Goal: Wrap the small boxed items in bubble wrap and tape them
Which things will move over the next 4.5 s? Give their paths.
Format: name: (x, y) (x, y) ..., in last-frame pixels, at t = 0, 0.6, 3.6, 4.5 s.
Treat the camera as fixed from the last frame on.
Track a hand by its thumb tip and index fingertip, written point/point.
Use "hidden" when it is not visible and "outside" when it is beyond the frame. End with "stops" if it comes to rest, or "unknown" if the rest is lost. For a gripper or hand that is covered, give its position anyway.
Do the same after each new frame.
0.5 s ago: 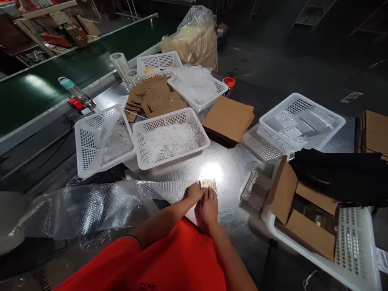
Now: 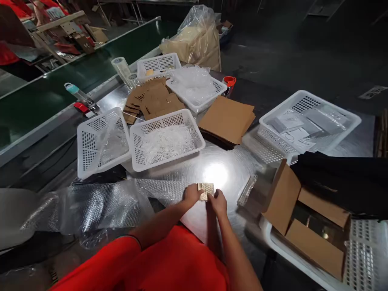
small gold box: (206, 191) (213, 191) (194, 192) (183, 188)
right hand: (211, 192)/(213, 191) (212, 192)/(219, 192) (197, 191)/(203, 194) (178, 191)/(183, 190)

